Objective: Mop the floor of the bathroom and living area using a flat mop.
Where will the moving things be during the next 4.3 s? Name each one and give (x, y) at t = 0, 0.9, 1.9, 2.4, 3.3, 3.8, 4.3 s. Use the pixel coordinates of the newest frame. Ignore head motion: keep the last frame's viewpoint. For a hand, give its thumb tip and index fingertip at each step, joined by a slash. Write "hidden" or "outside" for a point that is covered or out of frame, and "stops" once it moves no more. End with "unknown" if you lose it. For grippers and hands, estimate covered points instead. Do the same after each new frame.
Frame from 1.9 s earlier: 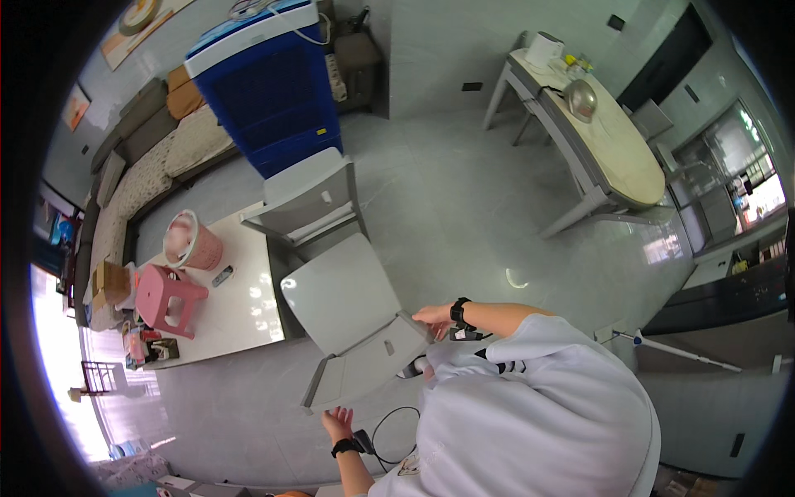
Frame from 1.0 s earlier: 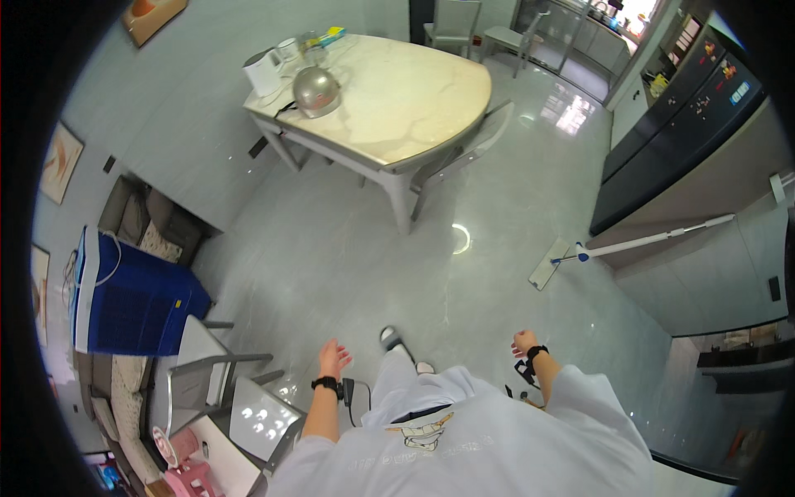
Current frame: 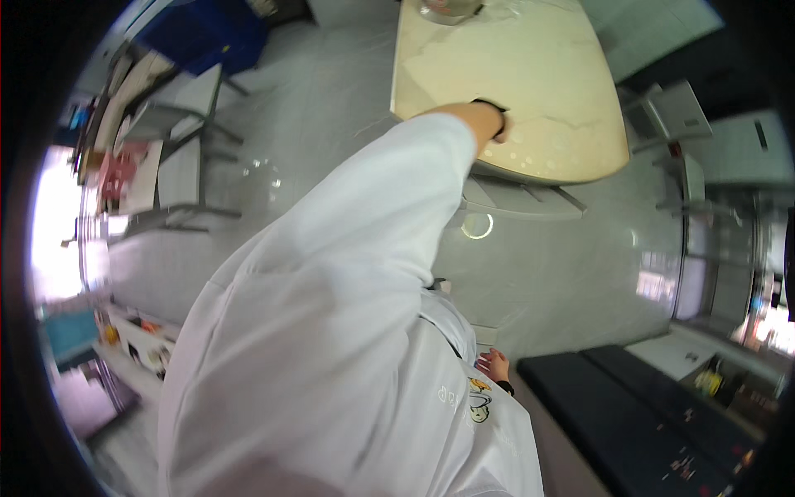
gray dining chair: (515, 199) (515, 199) (485, 199) (496, 210) (479, 226) (477, 231) (442, 268)
left hand: (488, 134)/(484, 129) (533, 51)/(522, 48) (448, 193)/(438, 204) (472, 239)/(473, 244) (463, 271)/(463, 277) (460, 275)/(461, 280) (408, 332)/(415, 333)
right hand: (491, 348)/(488, 348) (569, 238)/(564, 240) (543, 190)/(546, 195) (563, 222)/(566, 228) (533, 244)/(537, 247) (520, 237)/(526, 241) (508, 280)/(517, 283)

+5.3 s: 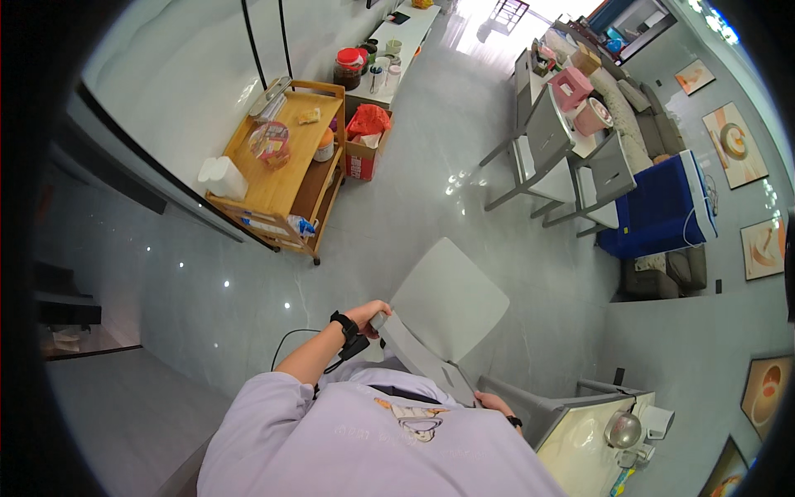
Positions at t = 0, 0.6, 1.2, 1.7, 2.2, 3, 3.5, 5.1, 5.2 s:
gray dining chair: (435, 323) (445, 279) (437, 204) (445, 162) (443, 156) (436, 154) hidden (453, 116) (453, 116)
flat mop with white handle: (248, 466) (248, 466) (248, 466) (248, 466) (248, 466) (248, 466) (248, 466) (244, 444) (240, 422)
left hand: (392, 309)/(390, 318) (404, 218)/(399, 234) (388, 123)/(388, 137) (415, 96)/(417, 107) (418, 96)/(420, 107) (339, 226)/(345, 229) (369, 392)/(368, 392) (371, 383)/(375, 380) (370, 386)/(374, 383)
right hand: (474, 391)/(471, 400) (504, 322)/(499, 335) (475, 225)/(471, 238) (500, 153)/(500, 163) (499, 160)/(500, 169) (454, 140)/(457, 148) (320, 215)/(324, 217) (174, 452)/(173, 455) (168, 412)/(161, 414)

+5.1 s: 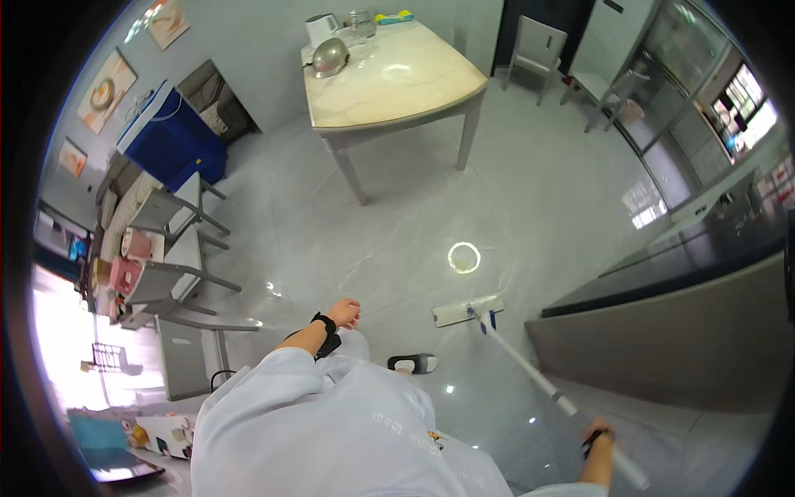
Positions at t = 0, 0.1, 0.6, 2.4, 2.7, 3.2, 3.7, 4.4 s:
flat mop with white handle: (532, 370) (507, 387) (432, 364) (280, 160) (279, 135) (287, 115) (275, 111) (265, 120)
left hand: (357, 310)/(359, 306) (363, 308)/(365, 305) (317, 301)/(320, 301) (212, 192)/(215, 194) (227, 154)/(229, 155) (251, 117)/(253, 119) (268, 112)/(269, 118) (265, 127)/(264, 131)
right hand: (587, 431)/(595, 427) (540, 459)/(550, 464) (440, 402)/(451, 412) (267, 182)/(273, 185) (264, 147)/(267, 149) (273, 120)/(277, 123) (249, 107)/(250, 111) (229, 120)/(227, 124)

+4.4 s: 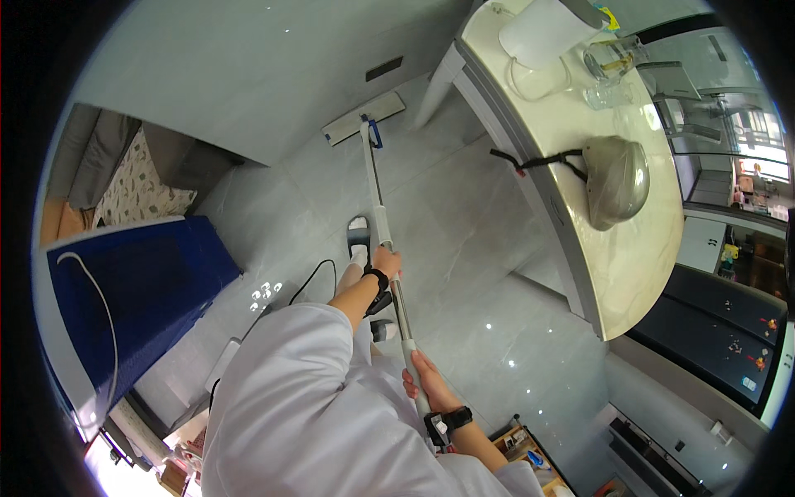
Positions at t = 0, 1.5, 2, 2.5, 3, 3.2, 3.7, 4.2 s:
flat mop with white handle: (383, 230) (373, 242) (427, 370) (430, 374) (349, 265) (344, 260) (355, 280) (448, 408)
left hand: (399, 254)/(391, 254) (382, 258)/(380, 259) (441, 393)/(430, 389) (456, 405)/(440, 399) (381, 284)/(373, 281) (371, 280)/(366, 281) (375, 295)/(369, 296) (461, 431)/(451, 431)
right hand: (415, 355)/(407, 358) (401, 358)/(394, 364) (459, 472)/(454, 480) (467, 483)/(469, 488) (405, 389)/(414, 399) (387, 380)/(396, 391) (396, 392)/(400, 405) (478, 495)/outside

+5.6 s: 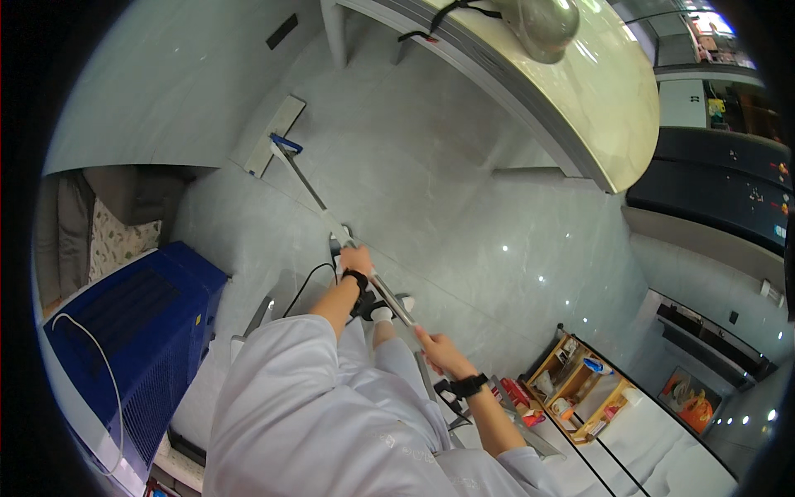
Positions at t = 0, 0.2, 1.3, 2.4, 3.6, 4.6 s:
flat mop with white handle: (338, 230) (378, 269) (475, 301) (458, 146) (459, 150) (408, 271)
left hand: (364, 248)/(364, 257) (404, 291)/(397, 294) (480, 336)/(462, 329) (460, 142)/(448, 136) (452, 146)/(447, 146) (397, 315)/(394, 306)
right hand: (421, 329)/(427, 356) (468, 372)/(471, 395) (496, 432)/(492, 447) (457, 194)/(441, 211) (457, 208)/(439, 226) (403, 403)/(390, 425)

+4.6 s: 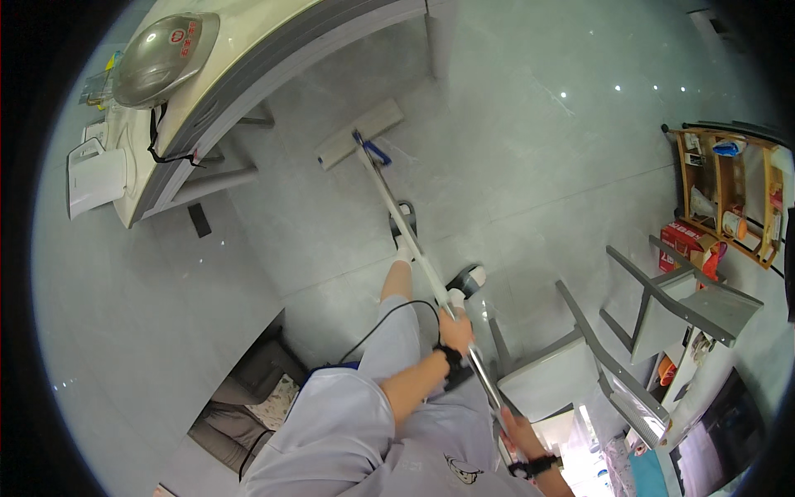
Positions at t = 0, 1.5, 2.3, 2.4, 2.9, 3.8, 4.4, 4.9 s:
flat mop with white handle: (429, 273) (456, 296) (339, 116) (348, 116) (432, 239) (396, 115) (410, 142) (448, 205)
left hand: (463, 313)/(455, 306) (487, 345)/(479, 339) (350, 109)/(348, 114) (361, 120)/(361, 125) (449, 279)/(445, 272) (392, 119)/(391, 123) (411, 170)/(411, 170) (458, 252)/(452, 241)
right hand: (506, 410)/(507, 436) (517, 441)/(519, 464) (363, 178)/(362, 207) (381, 197)/(379, 224) (475, 387)/(470, 406) (431, 193)/(427, 225) (447, 268)/(435, 297) (483, 367)/(470, 388)

